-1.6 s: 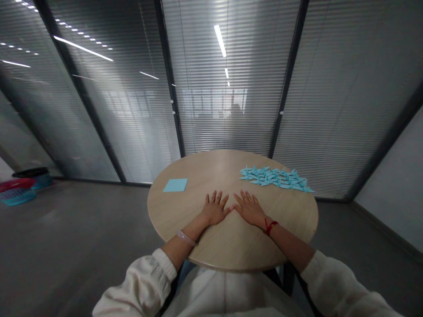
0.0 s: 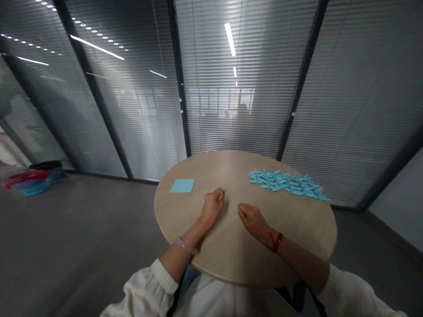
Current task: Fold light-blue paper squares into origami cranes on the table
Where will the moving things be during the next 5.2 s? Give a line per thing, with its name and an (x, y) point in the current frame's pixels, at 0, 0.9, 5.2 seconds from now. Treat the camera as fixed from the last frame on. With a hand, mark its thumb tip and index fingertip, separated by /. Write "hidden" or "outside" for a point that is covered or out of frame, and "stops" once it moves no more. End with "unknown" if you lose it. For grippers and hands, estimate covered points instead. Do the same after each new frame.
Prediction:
left hand: (225, 191)/(217, 201) outside unknown
right hand: (241, 210)/(240, 218) (141, 314)/outside (156, 289)/(158, 307)

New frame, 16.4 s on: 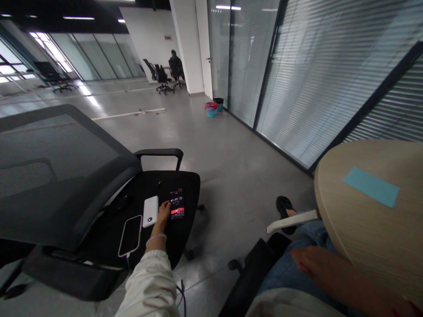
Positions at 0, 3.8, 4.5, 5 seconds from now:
left hand: (169, 203)/(170, 201) outside outside outside

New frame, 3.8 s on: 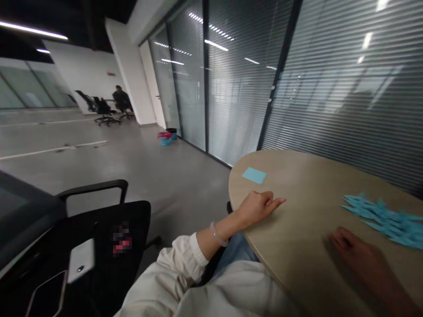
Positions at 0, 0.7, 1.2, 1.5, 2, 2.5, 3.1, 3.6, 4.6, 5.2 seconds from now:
left hand: (282, 201)/(266, 209) (322, 218)/(321, 202) (312, 214)/(309, 200) (311, 214)/(308, 201) unknown

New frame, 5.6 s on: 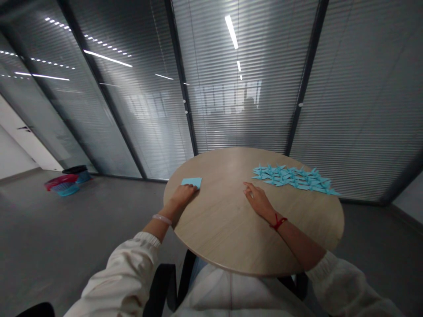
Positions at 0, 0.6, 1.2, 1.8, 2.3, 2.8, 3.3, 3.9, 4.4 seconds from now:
light-blue paper square: (191, 183) (192, 183) (193, 184) (193, 184) (193, 184) (193, 184) (206, 171) (240, 180) (245, 183)
left hand: (195, 191)/(195, 192) (191, 189)/(192, 188) (191, 187)/(192, 188) (192, 185)/(192, 188) (191, 184)/(189, 188) (187, 180)/(187, 184) (198, 164)/(198, 167) (232, 173)/(230, 178) (243, 182)/(244, 185)
right hand: (247, 192)/(243, 183) (247, 192)/(242, 183) (247, 192)/(243, 183) (246, 193)/(243, 184) (246, 194)/(242, 184) (247, 193)/(242, 184) (248, 191)/(243, 182) (245, 193)/(239, 191) (245, 188)/(244, 178)

